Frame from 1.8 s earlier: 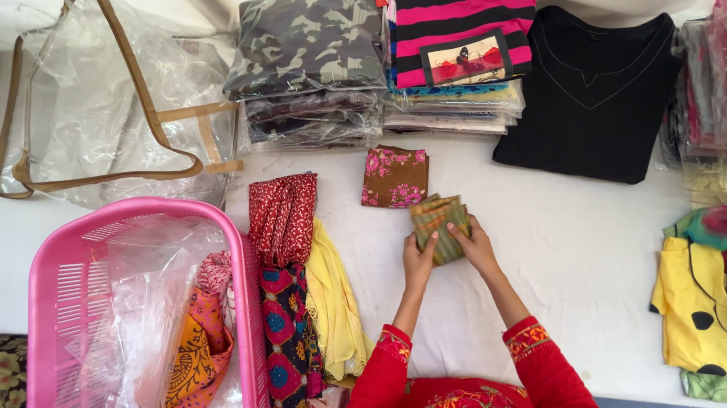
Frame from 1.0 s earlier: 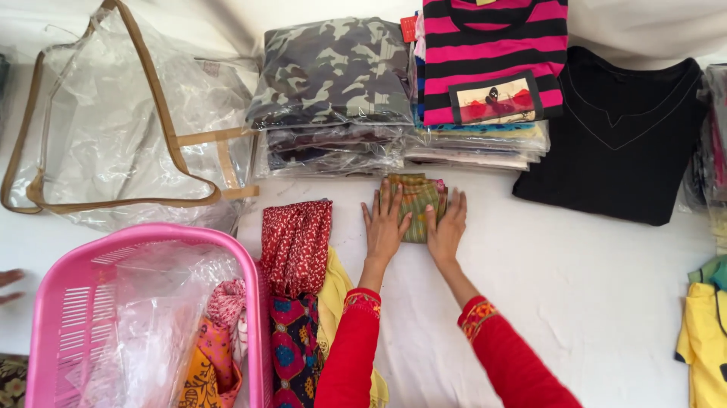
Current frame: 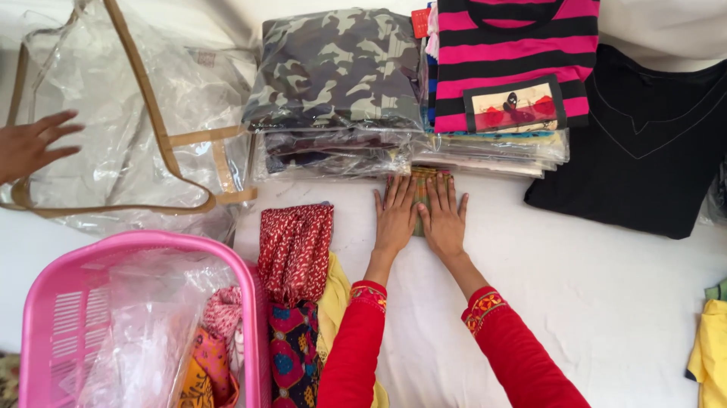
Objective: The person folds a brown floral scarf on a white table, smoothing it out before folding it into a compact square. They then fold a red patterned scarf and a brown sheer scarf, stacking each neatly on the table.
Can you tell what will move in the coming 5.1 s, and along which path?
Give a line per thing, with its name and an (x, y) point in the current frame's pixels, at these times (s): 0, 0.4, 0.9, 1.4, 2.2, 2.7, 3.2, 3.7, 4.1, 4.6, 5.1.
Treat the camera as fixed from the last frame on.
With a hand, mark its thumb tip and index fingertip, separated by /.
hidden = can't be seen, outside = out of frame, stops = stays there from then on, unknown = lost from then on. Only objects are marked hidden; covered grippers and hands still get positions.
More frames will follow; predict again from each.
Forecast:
red and white patterned scarf: (295, 250) (294, 241) (294, 237) (341, 227) (433, 230) (465, 240) (457, 268) (463, 264) (500, 252) (471, 287) (509, 286)
left hand: (416, 206)/(411, 179) (312, 222)/(258, 226) (295, 250)/(285, 240) (330, 239)/(322, 232) (409, 229)/(388, 203) (446, 261)/(430, 237) (430, 293)/(411, 257) (473, 297)/(464, 264) (475, 284)/(478, 269) (478, 349)/(487, 330) (472, 348)/(487, 332)
right hand: (420, 205)/(430, 180) (415, 206)/(427, 178) (411, 207)/(423, 180) (388, 239)/(396, 209) (458, 221)/(458, 215) (493, 253)/(493, 239) (482, 282)/(479, 276) (488, 257)/(488, 258) (531, 279)/(530, 265) (507, 313)/(517, 289) (567, 305)/(585, 295)

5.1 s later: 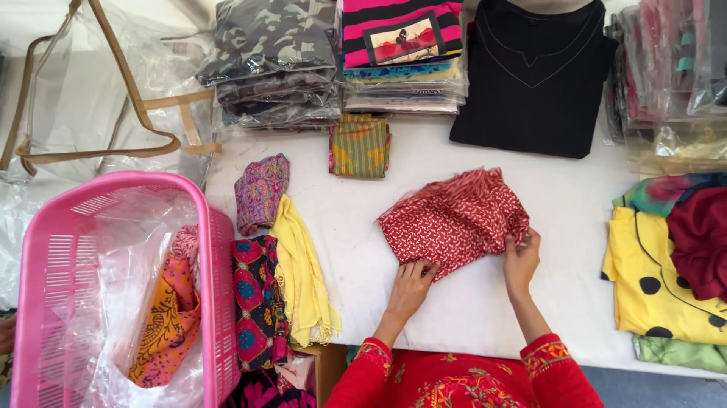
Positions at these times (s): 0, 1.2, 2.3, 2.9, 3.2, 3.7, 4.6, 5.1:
red and white patterned scarf: (457, 222) (470, 219) (470, 206) (467, 185) (463, 187) (469, 183) (414, 176) (314, 163)
left hand: (425, 277)/(437, 262) (447, 238)/(434, 230) (442, 214)/(446, 221) (445, 203)/(437, 182) (450, 210)/(449, 185) (450, 217)/(448, 186) (398, 191)/(394, 183) (311, 180)/(311, 176)
right hand: (509, 235)/(524, 224) (480, 254)/(491, 226) (496, 230)/(498, 217) (481, 180)/(503, 159) (461, 203)/(461, 176) (489, 193)/(520, 176) (421, 176)/(415, 169) (326, 168)/(324, 161)

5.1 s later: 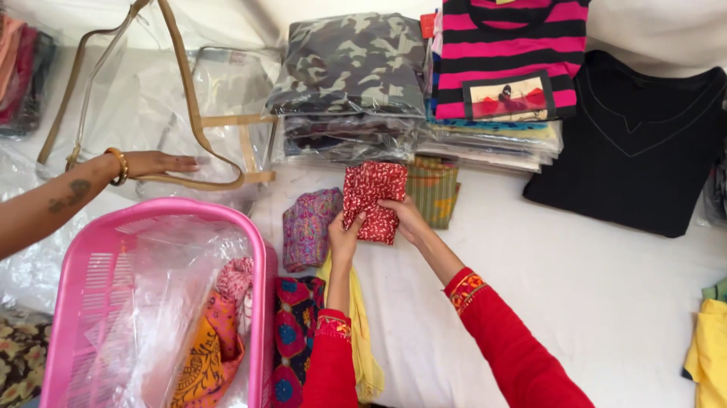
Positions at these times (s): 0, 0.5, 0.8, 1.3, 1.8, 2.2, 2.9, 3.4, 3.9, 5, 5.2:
green and yellow striped scarf: (432, 190) (439, 195) (441, 199) (437, 153) (439, 195) (444, 197) stops
red and white patterned scarf: (374, 202) (517, 214) (555, 223) (473, 215) (466, 179) (472, 171) (480, 176) (480, 189) stops
purple paisley scarf: (309, 228) (309, 228) (309, 228) (309, 228) (309, 228) (309, 228) (309, 228) (318, 221) (385, 233) (381, 285) (412, 324)
brown sheer scarf: hidden hidden hidden hidden hidden hidden hidden hidden (427, 253) (498, 287) (524, 283)
left hand: (365, 216)/(364, 209) (434, 224)/(449, 199) (430, 220)/(454, 203) (428, 194)/(418, 145) (438, 220)/(453, 197) (445, 230)/(459, 204) (445, 216)/(425, 184) (333, 219)/(313, 205) (381, 237)/(391, 236) (376, 300)/(373, 296) (418, 340)/(412, 314)
right hand: (382, 204)/(379, 195) (524, 217)/(522, 204) (562, 228)/(557, 210) (475, 211)/(471, 206) (458, 190)/(451, 189) (476, 197)/(479, 182) (436, 204)/(446, 171) (482, 247)/(491, 222) (457, 260)/(443, 248) (625, 322)/(629, 319) (687, 341)/(693, 340)

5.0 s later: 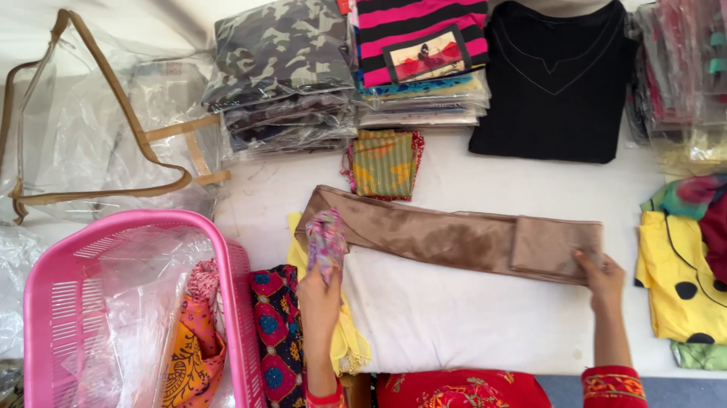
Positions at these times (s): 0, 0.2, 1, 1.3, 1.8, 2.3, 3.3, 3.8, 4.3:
purple paisley scarf: (326, 243) (365, 277) (409, 301) stops
brown sheer scarf: (454, 240) (486, 238) (541, 230) (540, 234) (471, 230) (476, 233) (478, 231) (457, 226) (471, 224)
left hand: (336, 268)/(334, 265) (384, 300)/(376, 278) (369, 230)/(362, 229) (378, 207)/(361, 208) (389, 222)/(370, 222) (444, 224)/(431, 225) (432, 231)/(423, 230) (445, 240)/(436, 233) (518, 237)/(505, 207)
right hand: (577, 254)/(581, 252) (631, 259)/(637, 258) (717, 253)/(723, 254) (715, 259)/(719, 260) (502, 240)/(510, 228) (490, 223)/(478, 217) (511, 242)/(511, 217) (511, 259)/(501, 231) (599, 239)/(597, 230)

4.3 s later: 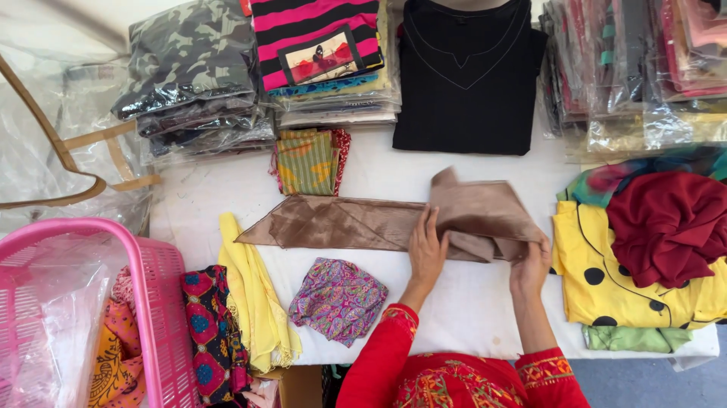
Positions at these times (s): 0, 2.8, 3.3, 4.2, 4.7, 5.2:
brown sheer scarf: (409, 223) (488, 243) (460, 249) (402, 241) (422, 230) (434, 241)
left hand: (452, 235)/(434, 207) (441, 256)/(441, 235) (556, 266)/(582, 249) (609, 300)/(623, 280) (549, 266)/(568, 250) (549, 272)/(574, 255)
right hand: (532, 235)/(530, 226) (711, 293)/(714, 283) (648, 284)/(653, 280) (594, 302)/(631, 276) (655, 311)/(669, 289) (676, 302)/(691, 288)

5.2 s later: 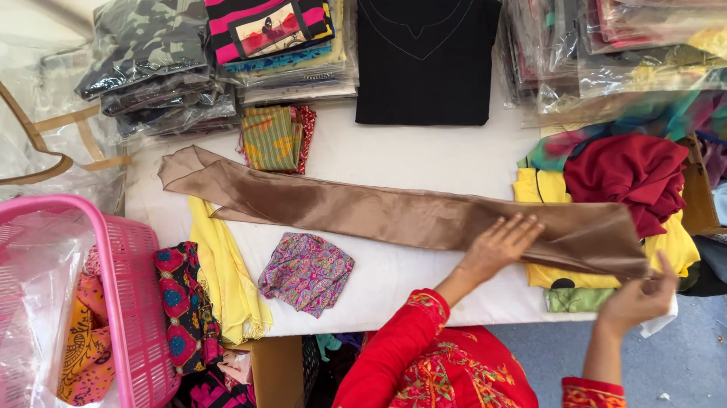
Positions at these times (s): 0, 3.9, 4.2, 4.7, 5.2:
brown sheer scarf: (409, 219) (481, 254) (479, 261) (444, 244) (400, 237)
left hand: (518, 243)/(540, 225) (285, 205)/(267, 209) (391, 218)/(354, 205) (501, 305)/(485, 270) (505, 302)/(491, 291)
right hand: (642, 268)/(655, 253) outside (719, 336)/(716, 321) (576, 256)/(574, 231) (531, 280)/(535, 269)

